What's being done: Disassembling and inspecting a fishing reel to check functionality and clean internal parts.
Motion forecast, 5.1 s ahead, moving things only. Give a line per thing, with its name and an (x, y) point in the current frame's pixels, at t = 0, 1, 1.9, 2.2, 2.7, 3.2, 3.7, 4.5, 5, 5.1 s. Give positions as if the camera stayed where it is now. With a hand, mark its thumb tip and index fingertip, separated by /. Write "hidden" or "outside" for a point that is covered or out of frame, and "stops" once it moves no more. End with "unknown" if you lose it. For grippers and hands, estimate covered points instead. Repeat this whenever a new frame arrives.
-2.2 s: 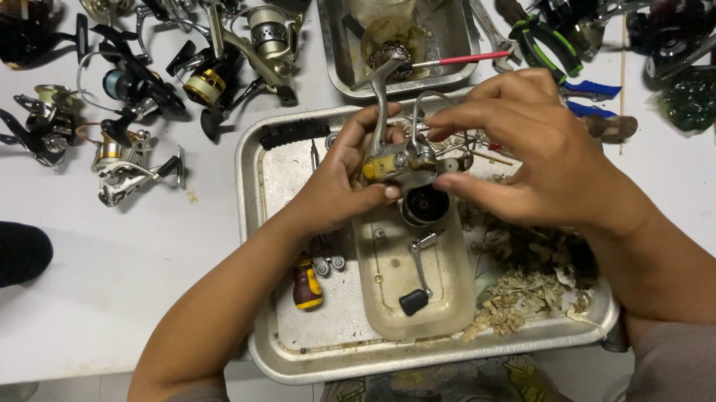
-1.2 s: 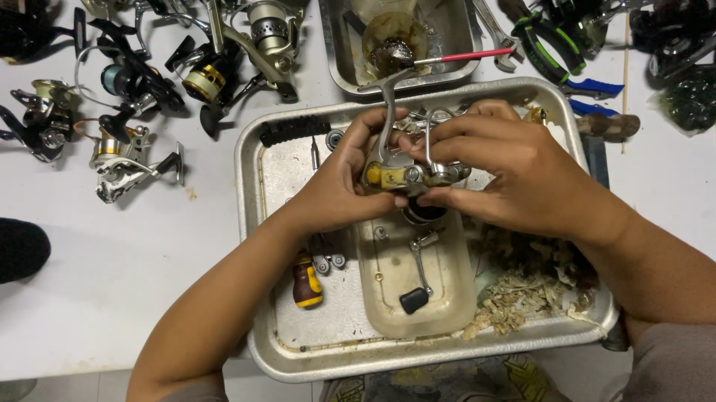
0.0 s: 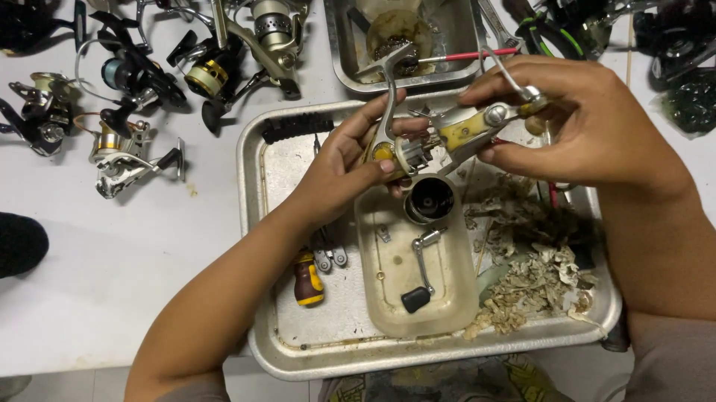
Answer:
silver and yellow reel body: (387, 144) (354, 115) (358, 122) (375, 137) (386, 148) (391, 151) (390, 151) (392, 152) (382, 145) (371, 134)
reel rotor with wire bail: (472, 132) (426, 202) (488, 173) stops
left hand: (398, 167)/(399, 92) (361, 133)/(351, 64) (366, 138)/(358, 68) (389, 154)/(382, 83) (394, 169)/(396, 95) (399, 173)/(401, 99) (397, 171)/(402, 96) (398, 175)/(401, 97) (390, 165)/(388, 92) (380, 153)/(374, 83)
right hand: (481, 155)/(467, 99) (449, 215)/(413, 183) (494, 187)/(494, 155) (444, 144)/(446, 113) (424, 154)/(430, 145) (428, 154)/(437, 146) (427, 154)/(438, 146) (430, 153)/(437, 147) (481, 131)/(482, 104) (513, 101)/(518, 68)

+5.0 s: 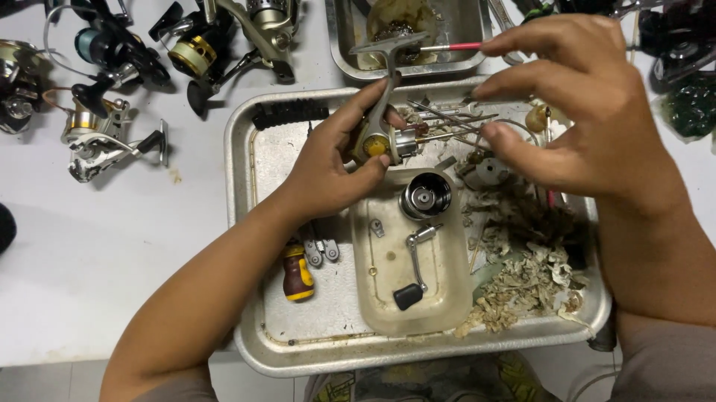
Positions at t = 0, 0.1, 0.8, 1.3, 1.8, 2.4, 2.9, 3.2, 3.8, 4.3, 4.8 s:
silver and yellow reel body: (379, 136) (368, 124) (359, 112) (356, 109) (357, 111) (356, 110) (353, 110) (353, 108) (357, 206) (392, 261) (407, 279)
white tissue: (569, 157) (569, 157) (569, 157) (569, 157) (569, 157) (575, 159) (645, 140) (652, 157) (609, 184) (581, 191) (603, 201)
left hand: (387, 158)/(388, 80) (377, 145)/(373, 69) (367, 128)/(360, 50) (365, 125)/(352, 50) (367, 126)/(354, 51) (364, 126)/(354, 51) (360, 125)/(352, 49) (359, 125)/(355, 50) (379, 233)/(359, 152) (366, 288)/(403, 259) (381, 282)/(414, 269)
right hand: (486, 126)/(488, 97) (521, 96)/(528, 60) (524, 234)/(528, 230) (523, 231)/(517, 221) (533, 233)/(511, 219) (563, 186)/(586, 153) (668, 139)/(676, 134) (688, 148)/(668, 139) (649, 152)/(627, 170) (608, 163)/(597, 176) (628, 170)/(610, 175)

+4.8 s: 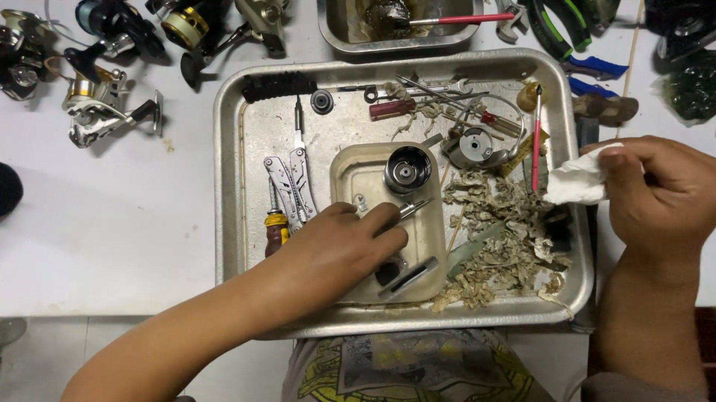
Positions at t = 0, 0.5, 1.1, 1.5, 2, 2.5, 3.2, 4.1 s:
white tissue: (580, 178) (562, 140) (446, 110) (403, 99) (416, 109) (429, 102) (415, 116) (427, 111)
left hand: (359, 254)/(392, 242) (400, 230)/(417, 145) (442, 120)/(463, 85) (424, 118)/(429, 109) (423, 129)/(432, 135) (424, 130)/(445, 77) (425, 131)/(448, 114) (381, 102)/(440, 141)
right hand: (610, 148)/(596, 155) (575, 133)/(584, 107) (452, 90)/(457, 64) (438, 122)/(426, 77) (426, 127)/(431, 112) (449, 111)/(455, 87) (427, 114)/(424, 114) (419, 130)/(423, 95)

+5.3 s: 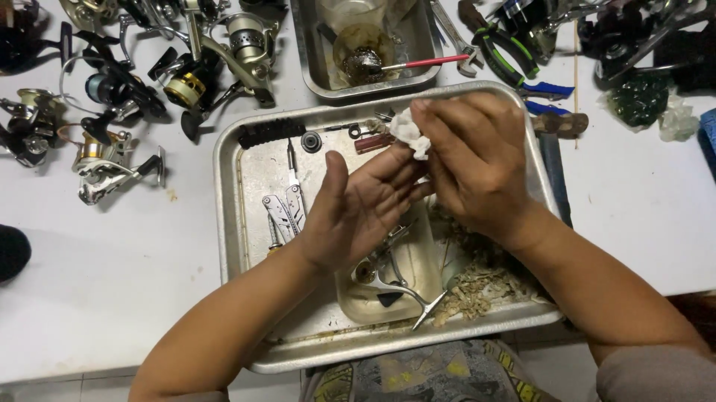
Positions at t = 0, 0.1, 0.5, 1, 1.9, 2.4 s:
white tissue: (409, 132) (403, 133) (380, 147) (388, 134) (404, 160) (481, 163)
left hand: (330, 152)/(425, 135) (327, 149)/(420, 131) (342, 142)/(416, 120) (392, 160)/(392, 100) (397, 174)/(402, 146) (312, 150)/(303, 132)
right hand: (432, 136)/(419, 101) (421, 143)/(406, 106) (389, 169)/(381, 146) (394, 175)/(388, 164) (415, 158)/(416, 148) (498, 196)/(506, 181)

